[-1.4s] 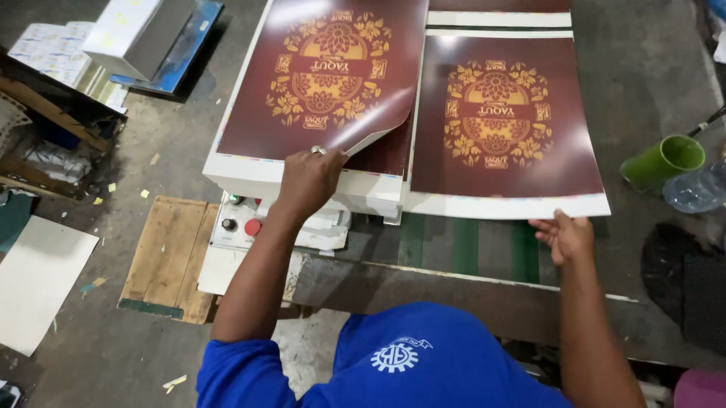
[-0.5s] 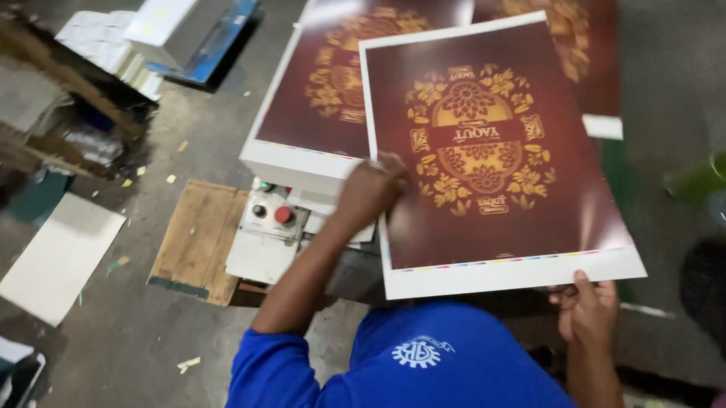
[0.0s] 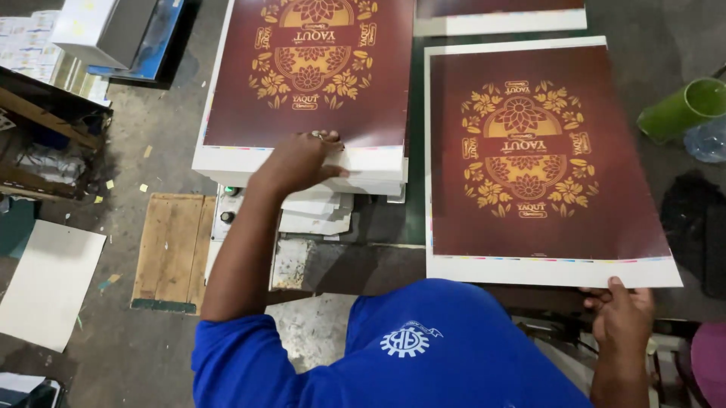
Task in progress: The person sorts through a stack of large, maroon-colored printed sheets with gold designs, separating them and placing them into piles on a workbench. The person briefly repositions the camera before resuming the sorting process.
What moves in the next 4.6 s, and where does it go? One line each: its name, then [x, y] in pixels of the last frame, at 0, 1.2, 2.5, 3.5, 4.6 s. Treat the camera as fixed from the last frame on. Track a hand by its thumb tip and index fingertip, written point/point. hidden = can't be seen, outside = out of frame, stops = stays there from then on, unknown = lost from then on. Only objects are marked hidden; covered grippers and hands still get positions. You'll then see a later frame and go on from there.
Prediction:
maroon sheet with gold design: [528, 150] [518, 5] hidden hidden hidden
maroon sheet with gold design: [312, 45] [401, 102] [498, 105] [498, 105] hidden
maroon sheet with gold design: hidden [265, 52] [325, 83] [522, 148] [507, 93]
maroon sheet with gold design: hidden hidden hidden [311, 45] [325, 85]
left hand: [344, 176]/[336, 150] [442, 226]/[443, 201] [360, 193]/[362, 176] [342, 174]/[335, 149] [363, 200]/[361, 182]
right hand: [613, 278]/[616, 271] [509, 218]/[501, 206] [569, 230]/[561, 230] [616, 267]/[626, 253] [554, 237]/[552, 228]

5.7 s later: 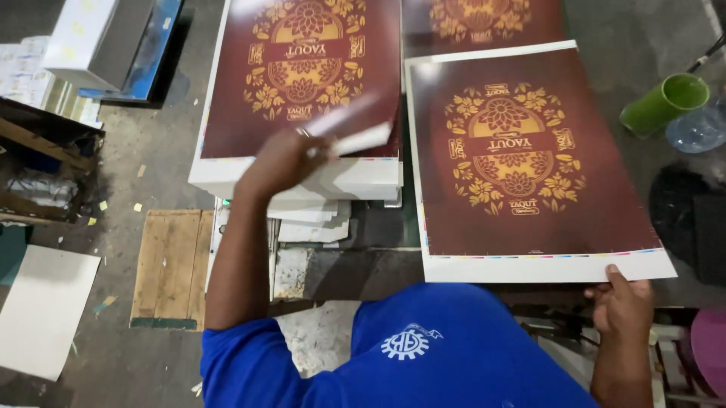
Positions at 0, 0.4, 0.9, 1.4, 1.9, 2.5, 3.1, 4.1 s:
maroon sheet with gold design: [513, 150] [515, 155] [490, 106] [496, 46] [496, 46] hidden hidden hidden
maroon sheet with gold design: [306, 57] [320, 78] [307, 84] [380, 124] [493, 139] [510, 155] [490, 96] [490, 96]
maroon sheet with gold design: hidden hidden hidden [252, 64] [252, 64] [309, 63] [326, 95] [515, 149]
left hand: [335, 166]/[335, 149] [342, 177]/[340, 166] [352, 188]/[350, 177] [477, 259]/[468, 237] [351, 190]/[340, 145] [341, 159]/[342, 155] [365, 204]/[365, 187] [364, 187]/[349, 148]
right hand: [611, 267]/[618, 255] [605, 276]/[613, 265] [573, 212]/[565, 208] [482, 244]/[472, 228] [593, 255]/[599, 242] [598, 271]/[603, 262] [560, 226]/[564, 217] [611, 271]/[616, 260]

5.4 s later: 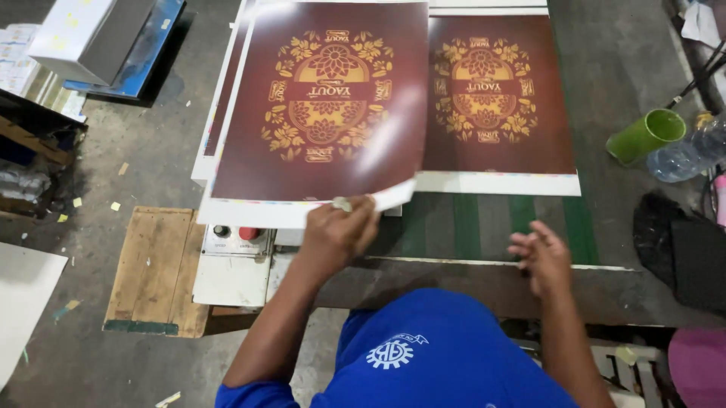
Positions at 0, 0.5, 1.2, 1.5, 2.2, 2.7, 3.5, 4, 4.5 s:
maroon sheet with gold design: [329, 96] [410, 119] [507, 168] [491, 166] [486, 104] [474, 33] outside outside hidden
maroon sheet with gold design: hidden [308, 64] [308, 64] [332, 58] [318, 49] outside [376, 35] [494, 99] [479, 71]
maroon sheet with gold design: hidden hidden hidden hidden hidden hidden [261, 46] [261, 46] [315, 44]
left hand: [373, 215]/[370, 201] [450, 244]/[447, 226] [372, 184]/[362, 160] [348, 151]/[350, 148] [336, 204]/[335, 195] [339, 202]/[343, 183] [456, 206]/[456, 189] [367, 187]/[344, 141] [348, 168]/[345, 164]
right hand: [533, 233]/[536, 223] [510, 250]/[500, 246] [591, 288]/[591, 281] [578, 281]/[577, 274] [560, 200]/[563, 191] [541, 108]/[541, 102] [476, 192]/[469, 187] [591, 227]/[596, 215] [565, 161]/[567, 151]

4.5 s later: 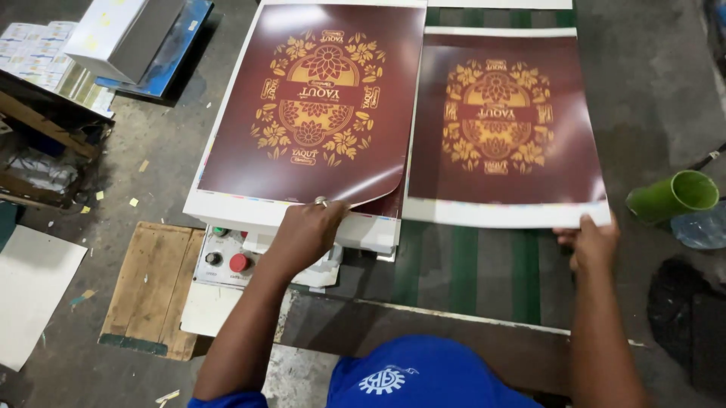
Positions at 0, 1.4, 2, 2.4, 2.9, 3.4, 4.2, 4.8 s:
maroon sheet with gold design: [497, 117] [496, 40] hidden hidden hidden hidden hidden hidden
maroon sheet with gold design: [318, 96] [515, 182] [523, 139] [502, 67] outside outside hidden hidden
maroon sheet with gold design: hidden [312, 104] [322, 103] [327, 74] [325, 65] [431, 95] [498, 105] [497, 35]
maroon sheet with gold design: hidden hidden hidden hidden hidden [295, 85] [321, 94] [315, 89]
left hand: [345, 216]/[343, 211] [364, 246]/[359, 209] [359, 212]/[353, 210] [372, 228]/[366, 217] [325, 189]/[326, 178] [469, 268]/[473, 238] [363, 227]/[358, 209] [356, 216]/[359, 204]
right hand: [584, 214]/[587, 203] [606, 305]/[611, 290] [602, 251]/[604, 238] [564, 179]/[565, 172] [544, 130]/[558, 125] [508, 243]/[498, 234] [575, 202]/[568, 199] [526, 194]/[522, 187]

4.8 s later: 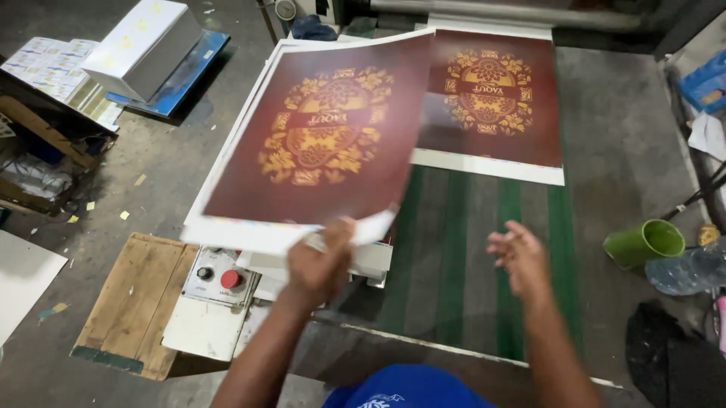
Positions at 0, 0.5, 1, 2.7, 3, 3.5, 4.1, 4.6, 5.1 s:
maroon sheet with gold design: [323, 125] [431, 176] [500, 221] hidden hidden hidden hidden hidden hidden
maroon sheet with gold design: hidden [308, 155] [308, 155] [453, 209] [486, 231] [512, 146] [524, 74] [524, 74] hidden
maroon sheet with gold design: hidden hidden hidden [334, 141] [334, 141] [353, 124] [370, 108] [469, 159] [523, 205]
maroon sheet with gold design: hidden hidden hidden hidden hidden hidden hidden [354, 122] [379, 122]
left hand: [351, 241]/[354, 230] [411, 268]/[407, 249] [345, 253]/[345, 227] [362, 257]/[341, 211] [367, 264]/[358, 242] [370, 248]/[372, 234] [388, 229]/[398, 213] [420, 239]/[425, 220] [386, 250]/[388, 226]
right hand: [510, 235]/[506, 228] [527, 299]/[529, 290] [587, 341]/[593, 331] [552, 283]/[540, 270] [569, 361]/[573, 350] [567, 249]/[567, 242] [507, 229]/[504, 219] [537, 285]/[535, 277] [575, 328]/[575, 322]

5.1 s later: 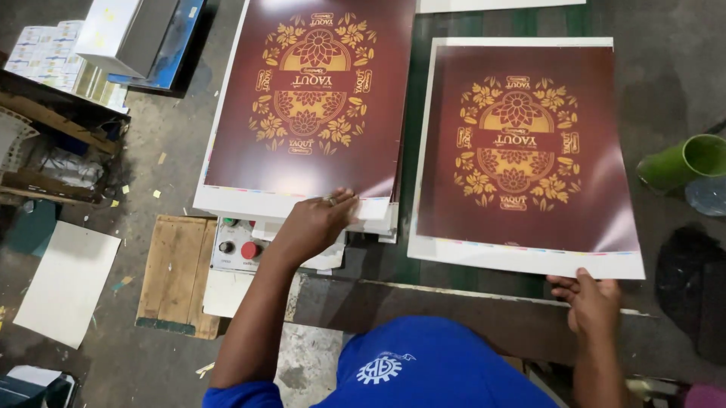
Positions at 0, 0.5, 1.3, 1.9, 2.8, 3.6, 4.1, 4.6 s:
maroon sheet with gold design: [516, 144] [495, 55] [503, 7] hidden hidden hidden hidden hidden
maroon sheet with gold design: [314, 83] [303, 83] [389, 139] [511, 166] [497, 50] [497, 50] hidden hidden
maroon sheet with gold design: hidden hidden [262, 96] [313, 89] [329, 117] [495, 154] [520, 166] [508, 93]
maroon sheet with gold design: hidden hidden hidden hidden hidden [310, 97] [318, 97] [330, 82]
left hand: [356, 222]/[354, 197] [337, 191]/[335, 185] [400, 224]/[399, 208] [351, 209]/[356, 200] [401, 242]/[401, 226] [382, 234]/[378, 203] [362, 217]/[361, 215] [376, 212]/[376, 206]
right hand: [583, 269]/[584, 263] [557, 146]/[547, 144] [526, 241]/[522, 230] [614, 294]/[613, 282] [521, 228]/[518, 213] [608, 290]/[609, 282] [620, 297]/[623, 286] [591, 201]/[593, 189]

